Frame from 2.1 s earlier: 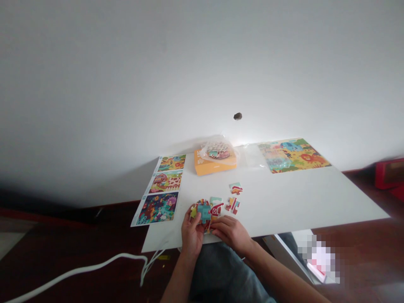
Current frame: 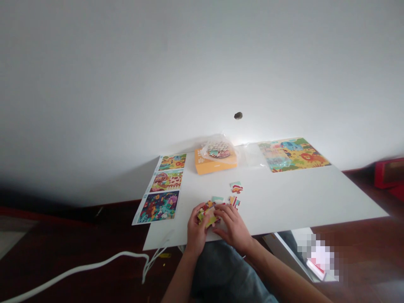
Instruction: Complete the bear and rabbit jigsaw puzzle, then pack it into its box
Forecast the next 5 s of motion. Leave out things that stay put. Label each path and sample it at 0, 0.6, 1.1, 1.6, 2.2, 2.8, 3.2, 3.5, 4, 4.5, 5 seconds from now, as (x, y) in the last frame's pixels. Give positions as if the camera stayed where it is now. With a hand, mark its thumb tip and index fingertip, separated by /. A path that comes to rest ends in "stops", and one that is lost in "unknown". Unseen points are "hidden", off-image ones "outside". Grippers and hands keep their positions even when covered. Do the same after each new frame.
stack of puzzle pieces: (207, 215) (199, 213) (199, 212) (199, 212) (207, 212) (207, 213) (201, 212) (205, 215) (213, 220) (218, 216) (212, 210)
teal and red barn puzzle piece: (217, 200) (213, 227) (215, 217) (211, 231) (218, 242) (218, 242) (219, 229) (220, 221) hidden hidden hidden
teal and orange puzzle piece: (236, 187) (236, 187) (236, 187) (236, 187) (236, 187) (236, 187) (236, 187) (236, 187) (236, 187) (232, 188) (230, 197)
left hand: (209, 214)/(204, 204) (197, 213)/(192, 205) (197, 213)/(193, 205) (198, 212)/(192, 205) (208, 213)/(205, 204) (213, 216)/(206, 203) (205, 214)/(194, 203) unknown
right hand: (215, 229)/(214, 213) (212, 249)/(208, 219) (219, 223)/(213, 217) (211, 251)/(206, 223) (226, 214)/(219, 204) (217, 223)/(214, 203) (215, 251)/(209, 214) (218, 227)/(218, 221) (223, 219)/(218, 205) (229, 202)/(230, 191) (226, 206)/(231, 185)

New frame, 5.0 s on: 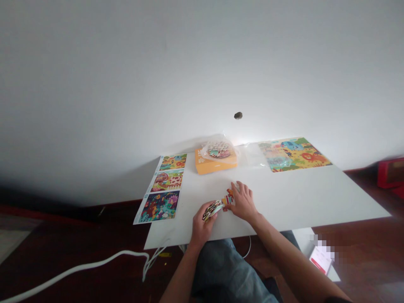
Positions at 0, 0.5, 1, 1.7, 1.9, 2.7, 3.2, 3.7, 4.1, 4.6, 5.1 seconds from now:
stack of puzzle pieces: (212, 210) (211, 211) (212, 210) (211, 209) (209, 209) (204, 208) (205, 207) (204, 208) (209, 210) (213, 214) (215, 211)
red striped puzzle piece: (226, 205) (226, 206) (224, 210) (224, 210) (224, 210) (218, 214) (217, 215) (214, 214) hidden hidden hidden
left hand: (216, 213)/(214, 203) (216, 213)/(214, 203) (215, 213)/(214, 203) (214, 212)/(212, 202) (213, 211)/(209, 202) (210, 209)/(204, 201) (210, 209)/(204, 201) (208, 210)/(203, 201) (211, 217)/(210, 204) (217, 219)/(206, 200) (220, 218)/(211, 199)
right hand: (226, 206)/(231, 185) (227, 209)/(235, 190) (228, 207)/(237, 190) (227, 200)/(230, 200) (224, 208)/(231, 199) (220, 217)/(226, 204) (217, 216)/(225, 210) (215, 218)/(218, 209) (217, 216)/(217, 206) (218, 219)/(217, 209) (219, 214)/(216, 204)

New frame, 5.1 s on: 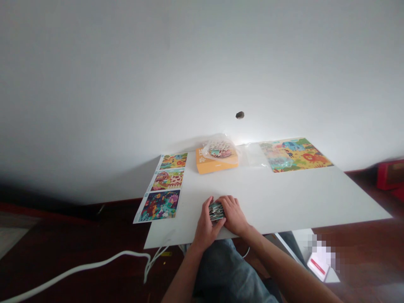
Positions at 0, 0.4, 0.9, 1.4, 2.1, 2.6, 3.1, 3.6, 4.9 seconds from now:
stack of puzzle pieces: (217, 211) (218, 207) (217, 208) (216, 207) (218, 153) hidden hidden hidden hidden
clear bag of puzzle pieces: (220, 149) (220, 149) (220, 149) (220, 149) (220, 149) (220, 149) (215, 148) (229, 155) (217, 151)
empty clear plastic bag: (263, 155) (263, 155) (263, 155) (263, 155) (263, 155) (263, 155) (263, 155) hidden (253, 170)
assembled safari animal puzzle: (297, 155) (297, 155) (297, 155) (297, 155) (297, 155) (297, 155) (297, 155) (297, 155) (295, 168)
left hand: (222, 218)/(212, 199) (218, 214)/(213, 200) (215, 213)/(212, 202) stops
right hand: (220, 214)/(217, 204) (221, 212)/(220, 203) (221, 215)/(219, 204) (220, 215)/(219, 203) (220, 151)/(221, 153) (219, 153)/(219, 154) (228, 147)/(226, 147) (232, 130)/(231, 131) (266, 178)/(271, 168)

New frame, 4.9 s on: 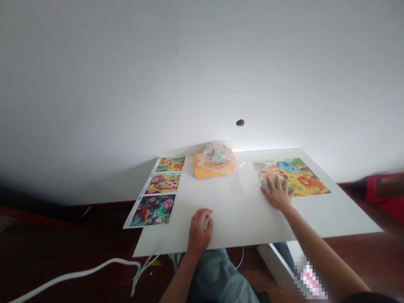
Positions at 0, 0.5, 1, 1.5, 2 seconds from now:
empty clear plastic bag: (252, 178) (225, 199) (274, 165) (269, 173) (269, 173)
assembled safari animal puzzle: (292, 178) (273, 206) (270, 208) (260, 213) (242, 220)
left hand: (210, 219)/(213, 212) (217, 222)/(218, 209) (245, 250)/(244, 221) (230, 251)/(231, 227) (213, 219)/(216, 208)
right hand: (264, 186)/(269, 177) (237, 221)/(238, 211) (286, 177)/(283, 177) (258, 195)/(263, 184) (236, 212)/(241, 197)

